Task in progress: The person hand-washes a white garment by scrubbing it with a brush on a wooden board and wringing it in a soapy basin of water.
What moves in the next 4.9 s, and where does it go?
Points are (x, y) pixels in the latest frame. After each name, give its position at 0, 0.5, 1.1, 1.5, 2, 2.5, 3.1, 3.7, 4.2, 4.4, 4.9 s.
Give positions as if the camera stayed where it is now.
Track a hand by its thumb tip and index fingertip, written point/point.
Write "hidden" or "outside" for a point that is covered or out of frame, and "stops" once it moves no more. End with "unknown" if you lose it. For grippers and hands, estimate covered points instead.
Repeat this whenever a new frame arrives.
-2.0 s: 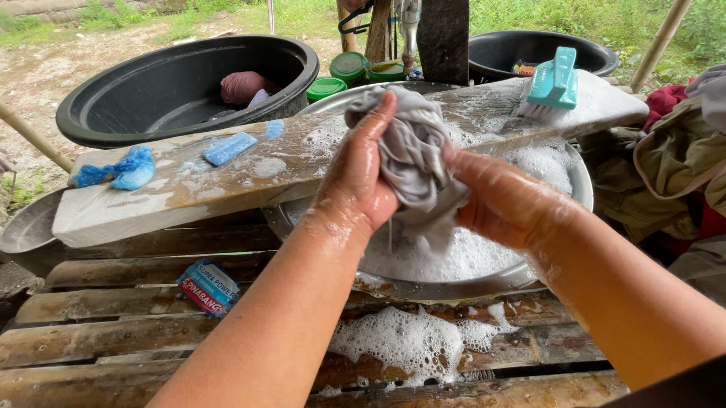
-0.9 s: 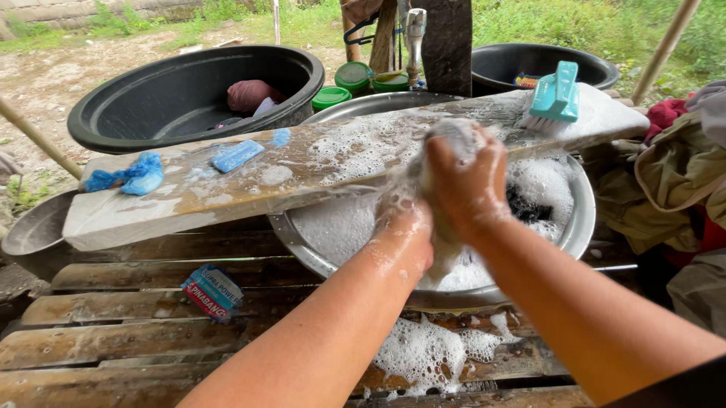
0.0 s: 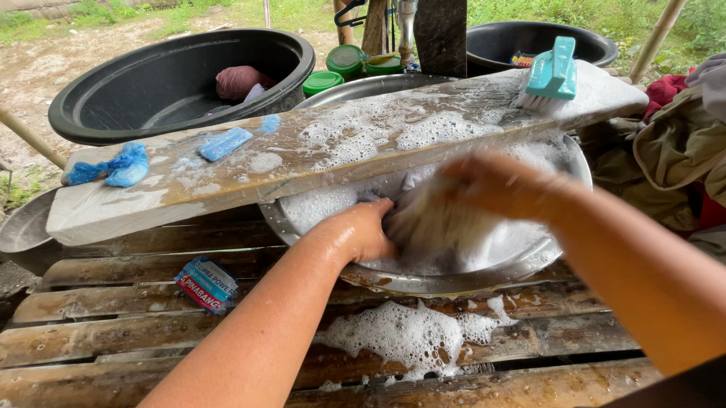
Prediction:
white garment: (437, 221) (406, 193) (452, 219) (455, 221) (436, 190) (448, 190) (440, 185) (427, 136) (415, 157) (400, 162) (398, 161)
blue soap bar: (225, 143) (225, 143) (225, 143) (225, 143) (225, 143) (225, 143) (225, 143) (225, 143) (225, 143) (225, 143) (248, 126)
left hand: (391, 244)/(386, 210) (431, 130)/(437, 149) (387, 224)/(385, 229) (407, 203)/(388, 195) (365, 150)/(356, 142) (373, 179)/(374, 191) (407, 118)/(455, 159) (312, 105)/(331, 113) (286, 123)/(285, 119) (279, 135)/(273, 121) (254, 142)/(247, 122)
right hand: (446, 198)/(439, 196) (401, 169)/(410, 138) (507, 168)/(527, 187) (493, 170)/(493, 171) (521, 124)/(519, 126) (521, 92)/(512, 94) (486, 112)/(484, 114) (565, 52)/(564, 50) (309, 148)/(305, 140) (359, 133)/(361, 106) (371, 127)/(382, 102)

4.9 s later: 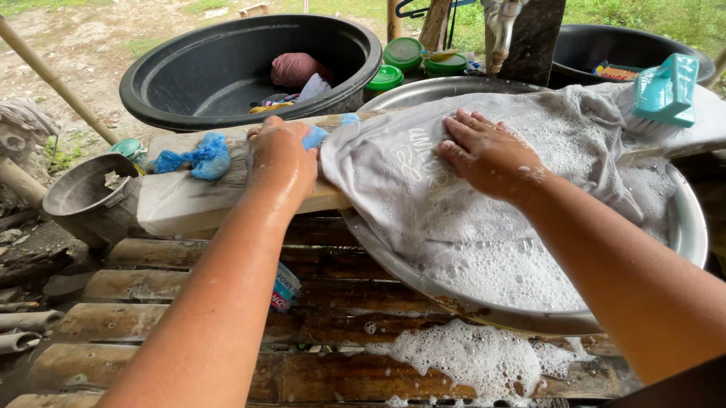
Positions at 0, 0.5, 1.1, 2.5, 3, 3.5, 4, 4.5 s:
white garment: (465, 181) (439, 179) (417, 169) (434, 154) (432, 176) (441, 164) (440, 166) (448, 175)
turquoise scrub brush: (665, 95) (665, 95) (665, 95) (665, 95) (665, 95) (604, 80) (517, 59) (577, 114)
blue soap bar: (312, 136) (368, 140) (475, 105) (396, 164) (282, 134) (262, 152) stops
left hand: (315, 153)/(308, 130) (341, 117)/(333, 98) (313, 130)/(308, 134) (311, 131)/(307, 137) (273, 125)/(263, 108) (330, 159)/(314, 153) (320, 116)/(346, 122) (320, 136)/(326, 131)
right hand: (442, 144)/(449, 116) (425, 116)/(424, 112) (452, 117)/(459, 99) (403, 154)/(400, 142) (403, 134)/(411, 111) (581, 72)/(624, 53) (511, 125)/(538, 33) (535, 137)/(547, 88)

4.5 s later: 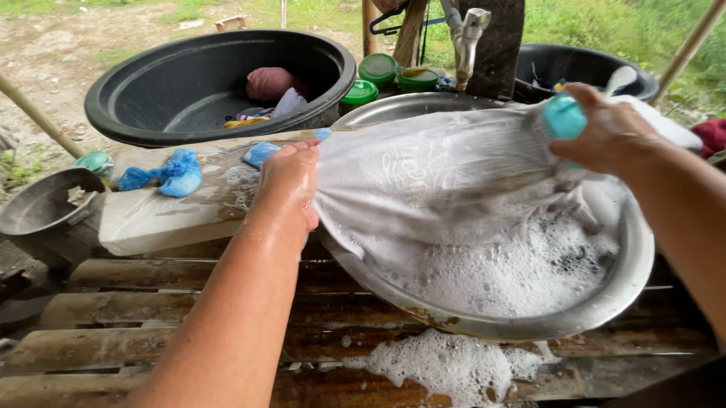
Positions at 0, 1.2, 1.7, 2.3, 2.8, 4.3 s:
white garment: (442, 181) (448, 178) (457, 179) (510, 156) (494, 148) (513, 164)
turquoise scrub brush: (564, 120) (529, 110) (521, 106) (367, 165) (398, 160) (385, 168)
left hand: (316, 147)/(321, 141) (343, 212)/(333, 201) (359, 171)/(371, 174) (342, 192)/(355, 182) (334, 194)/(341, 194) (340, 164)/(346, 167)
right hand: (525, 143)/(535, 95) (517, 145)/(517, 78) (520, 137)/(529, 72) (397, 195)/(375, 120) (413, 197)/(387, 125) (435, 179)/(429, 120)

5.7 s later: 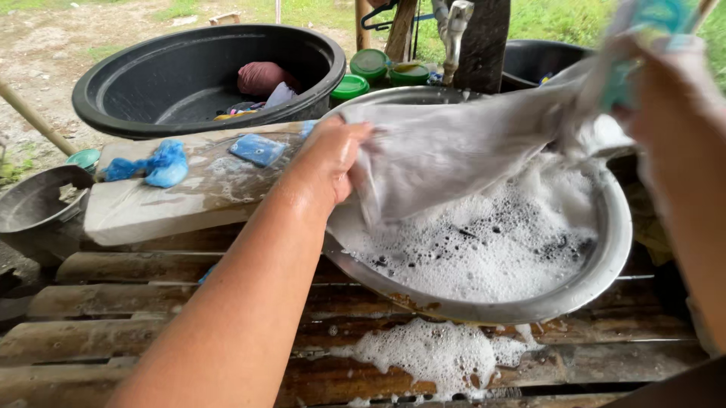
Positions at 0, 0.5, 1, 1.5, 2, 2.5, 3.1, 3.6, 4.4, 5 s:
white garment: (459, 147) (435, 153) (434, 156) (434, 155) (461, 150) (468, 141) (446, 116) (423, 91) (452, 143) (429, 141)
turquoise scrub brush: (641, 45) (528, 100) (510, 97) (522, 114) (515, 247) (515, 247) (515, 247) (515, 247) (501, 243) (424, 121)
left hand: (373, 118)/(382, 112) (332, 138)/(336, 132) (337, 141)/(337, 144) (338, 138)/(336, 143) (379, 109)/(377, 114) (427, 112)/(436, 127) (392, 106)/(358, 96) (338, 65)/(338, 66) (333, 139)/(340, 131) (321, 148)/(318, 147)
right hand: (546, 109)/(589, 69) (515, 130)/(524, 64) (496, 117)/(512, 70) (506, 148)/(514, 81) (550, 119)/(572, 119) (558, 59)/(539, 67) (539, 103)/(548, 106) (487, 69)/(485, 64) (505, 268)/(482, 242) (418, 159)/(418, 104)

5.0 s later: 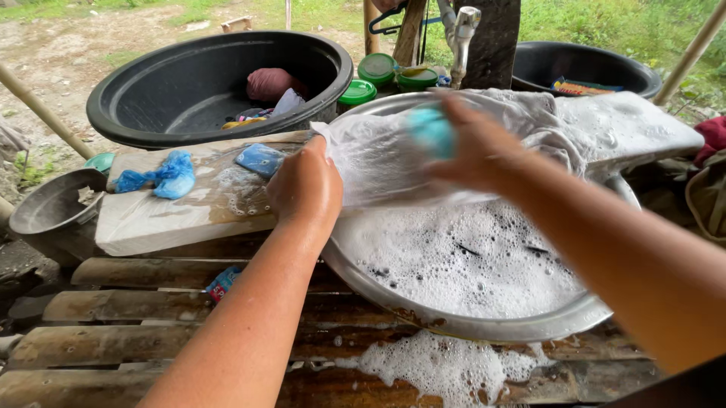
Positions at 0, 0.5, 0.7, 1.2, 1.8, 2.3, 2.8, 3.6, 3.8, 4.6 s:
white garment: (437, 153) (434, 157) (436, 157) (452, 158) (450, 147) (509, 258) (440, 202) (434, 182) (437, 185) (428, 173)
turquoise scrub brush: (432, 133) (434, 129) (488, 110) (600, 133) (593, 130) (678, 107) (459, 86) (480, 107) (455, 116) (572, 167)
left hand: (330, 159)/(326, 157) (334, 166)/(335, 163) (336, 169)/(335, 163) (384, 195)/(342, 180) (453, 178)/(422, 110) (499, 236)/(494, 265) (367, 133)/(369, 133) (327, 145)/(326, 150) (332, 147)/(329, 151) (360, 104)/(376, 109)
right hand: (425, 171)/(426, 116) (432, 168)/(416, 109) (481, 143)/(480, 86) (583, 137)/(633, 91) (646, 121)/(540, 107) (630, 98)/(610, 99) (447, 131)/(466, 71) (480, 137)/(474, 77) (458, 155)/(443, 93) (567, 143)/(564, 158)

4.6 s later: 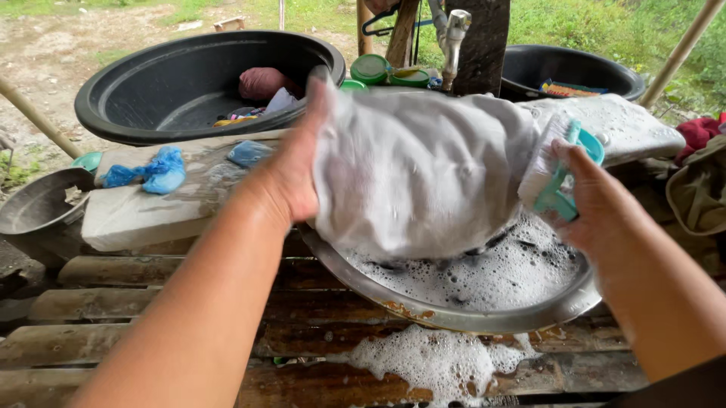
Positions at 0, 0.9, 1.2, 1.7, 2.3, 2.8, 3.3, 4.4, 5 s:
white garment: (420, 172) (433, 163) (454, 162) (449, 161) (431, 171) (442, 180) (389, 192) (486, 182) (524, 238)
turquoise scrub brush: (561, 168) (596, 67) (400, 145) (387, 144) (516, 126) (628, 129) stops
left hand: (352, 104)/(368, 109) (334, 126)/(334, 120) (327, 154)/(327, 151) (321, 157)/(326, 153) (325, 153)/(323, 145) (460, 150)/(466, 164) (448, 125)/(467, 147) (455, 129)/(484, 131) (531, 144)/(543, 172)
right hand: (557, 144)/(555, 159) (565, 92)/(632, 58) (412, 182)/(402, 126) (399, 176)/(388, 117) (508, 161)/(503, 99) (501, 126)/(497, 92) (384, 141)/(401, 141) (502, 178)/(497, 153) (533, 165)/(541, 172)

